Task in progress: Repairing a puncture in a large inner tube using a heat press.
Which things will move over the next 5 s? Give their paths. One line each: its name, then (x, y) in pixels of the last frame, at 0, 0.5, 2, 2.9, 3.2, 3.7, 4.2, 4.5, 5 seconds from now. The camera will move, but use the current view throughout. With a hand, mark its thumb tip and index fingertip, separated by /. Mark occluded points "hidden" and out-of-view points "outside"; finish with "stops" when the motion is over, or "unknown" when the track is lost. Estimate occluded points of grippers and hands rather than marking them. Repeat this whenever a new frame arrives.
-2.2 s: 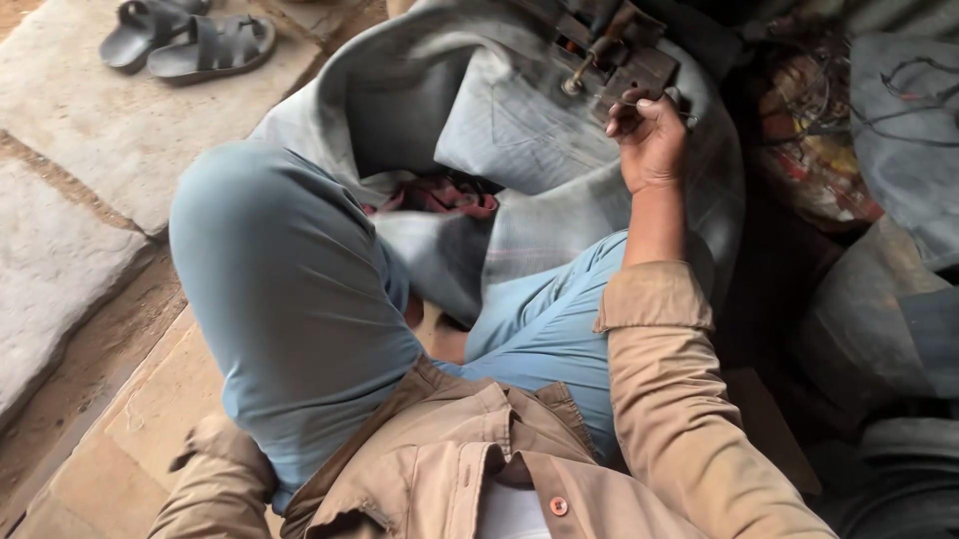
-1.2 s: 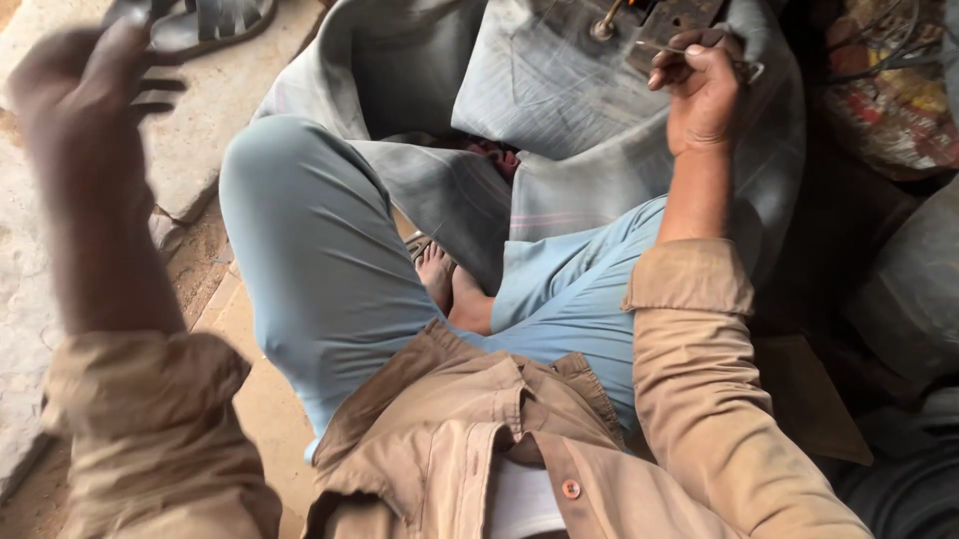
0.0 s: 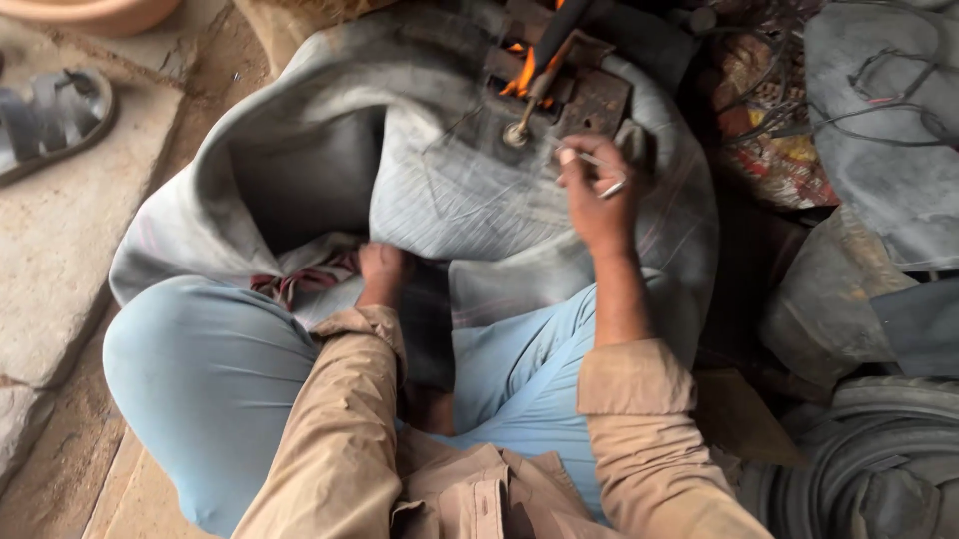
thin bent metal rod: (596, 168) (594, 159) (567, 171) (589, 134) (580, 128) (583, 135) (587, 138) (580, 147) (615, 150)
red striped rag: (307, 279) (377, 273) (378, 176) (374, 169) (380, 160) (389, 159) (400, 177) (394, 233) (407, 241)
left hand: (404, 251)/(396, 254) (350, 132)/(325, 121) (498, 163)/(389, 103) (493, 162)/(390, 101) (491, 162)/(390, 97) (491, 165)/(390, 96) (481, 167)/(385, 103) (470, 165)/(387, 126) (474, 162)/(399, 127)
right hand: (567, 154)/(568, 145) (574, 154)/(571, 145) (558, 167)/(556, 162) (573, 131)/(569, 134) (571, 127)/(565, 130) (571, 130)/(568, 131) (585, 131)/(576, 134) (574, 140)/(571, 144) (608, 147)/(598, 148)

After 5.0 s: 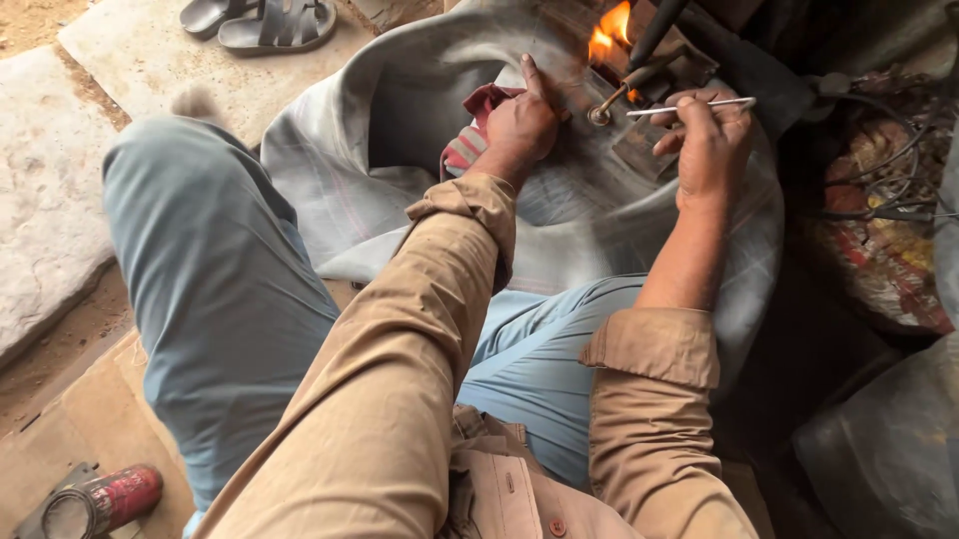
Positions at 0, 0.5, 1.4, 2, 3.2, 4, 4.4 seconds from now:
thin bent metal rod: (691, 106) (703, 113) (643, 115) (691, 122) (746, 111) (781, 128) (772, 131)
red striped rag: (475, 123) (490, 100) (484, 89) (495, 67) (537, 135) (530, 154) (519, 177)
left hand: (565, 112)/(516, 55) (569, 116)/(529, 43) (572, 118)/(544, 32) (581, 86)/(555, 19) (601, 169)/(637, 126) (628, 144)/(636, 118) (623, 160)/(623, 157)
right hand: (686, 100)/(676, 100) (703, 107)/(694, 109) (633, 111)/(634, 96) (670, 113)/(668, 108) (745, 101)/(739, 94) (780, 119)/(785, 113) (774, 125)/(774, 120)

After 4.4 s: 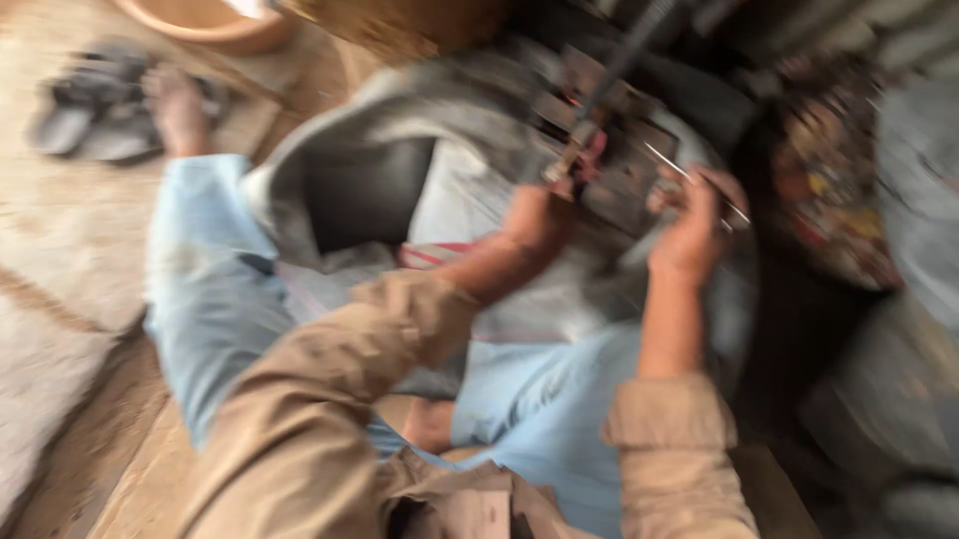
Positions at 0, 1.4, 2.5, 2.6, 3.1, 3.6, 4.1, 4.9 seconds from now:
thin bent metal rod: (698, 184) (587, 189) (564, 206) (561, 205) (560, 204) (563, 202) (559, 205) (565, 197)
red striped rag: (465, 250) (463, 268) (409, 264) (404, 261) stops
left hand: (561, 212)/(561, 206) (519, 205)/(486, 215) (516, 204)/(483, 214) (511, 201)/(483, 210) (509, 197)/(479, 208) (517, 199)/(488, 209) (511, 201)/(482, 210) (511, 203)/(480, 214)
right hand: (699, 179)/(697, 173) (570, 184)/(567, 183) (546, 192)/(542, 181) (547, 193)/(543, 180) (544, 194)/(542, 181) (548, 196)/(544, 181) (543, 197)/(540, 184) (548, 190)/(543, 181)

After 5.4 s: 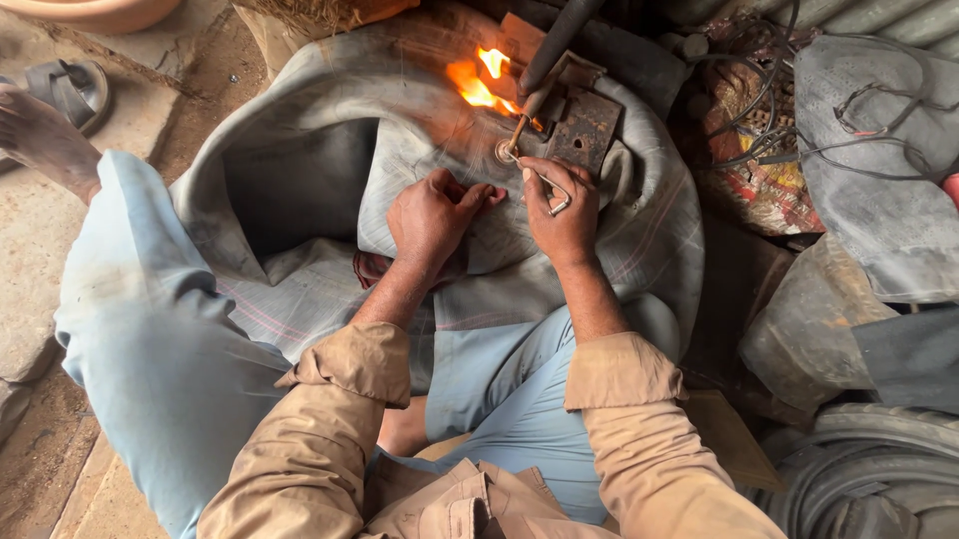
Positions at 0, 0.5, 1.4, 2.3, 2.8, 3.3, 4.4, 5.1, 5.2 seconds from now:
thin bent metal rod: (545, 180) (547, 179) (555, 174) (554, 170) (552, 171) (551, 171) (560, 165) stops
right hand: (526, 173)/(520, 162) (526, 171)/(520, 161) (533, 165)/(528, 155) (534, 163)/(527, 154) (532, 166)/(524, 158) (532, 168)/(526, 159) (538, 158)/(530, 152) stops

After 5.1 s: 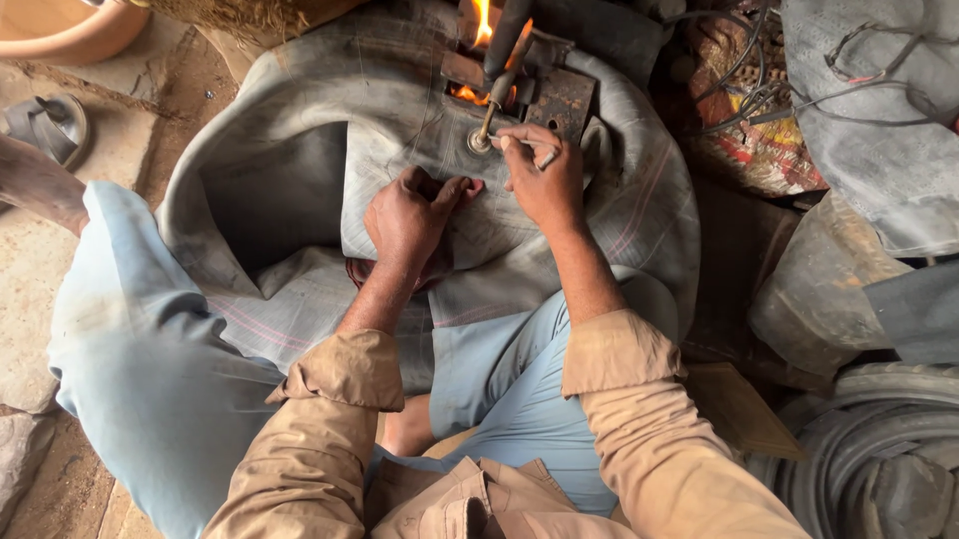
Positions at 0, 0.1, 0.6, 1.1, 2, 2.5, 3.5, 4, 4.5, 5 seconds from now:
thin bent metal rod: (532, 145) (529, 144) (524, 149) (526, 139) (526, 141) (525, 142) (522, 150) (505, 135) (506, 118) (518, 136)
right hand: (506, 139)/(496, 137) (507, 141)/(497, 140) (500, 143)/(493, 144) (504, 135)/(499, 137) (507, 137)/(501, 139) (502, 138)/(497, 137) (499, 145)/(492, 147) (482, 136)/(485, 134) (486, 124)/(495, 127) (497, 135)/(496, 140)

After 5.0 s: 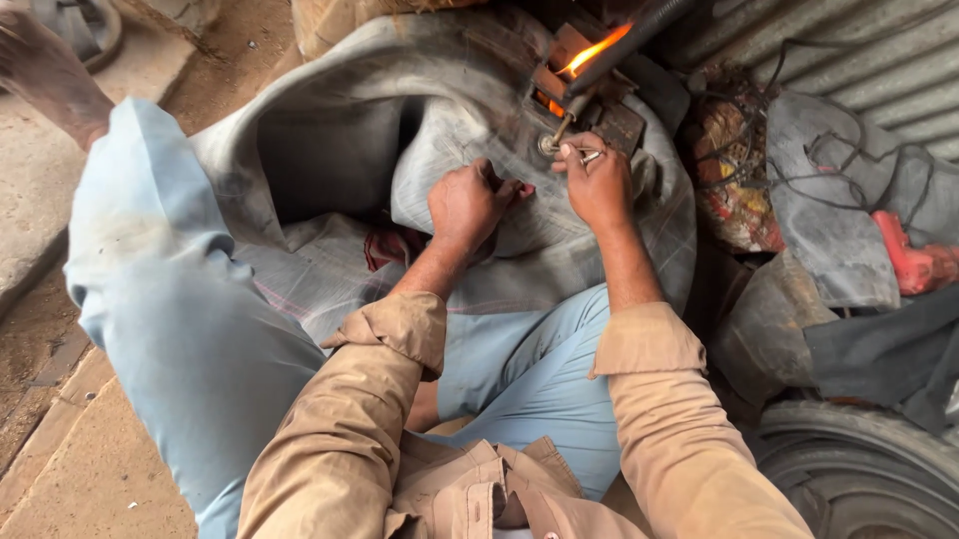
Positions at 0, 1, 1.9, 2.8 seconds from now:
thin bent metal rod: (581, 151) (585, 163) (651, 157) (691, 154)
red striped rag: (393, 247) (409, 240) (419, 228) (449, 208)
left hand: (517, 183)/(491, 186) (517, 174)/(497, 171) (524, 170)/(502, 161) (533, 184)/(525, 177)
right hand: (564, 146)/(559, 150) (566, 152)/(559, 151) (645, 145)/(633, 143) (689, 144)/(678, 140)

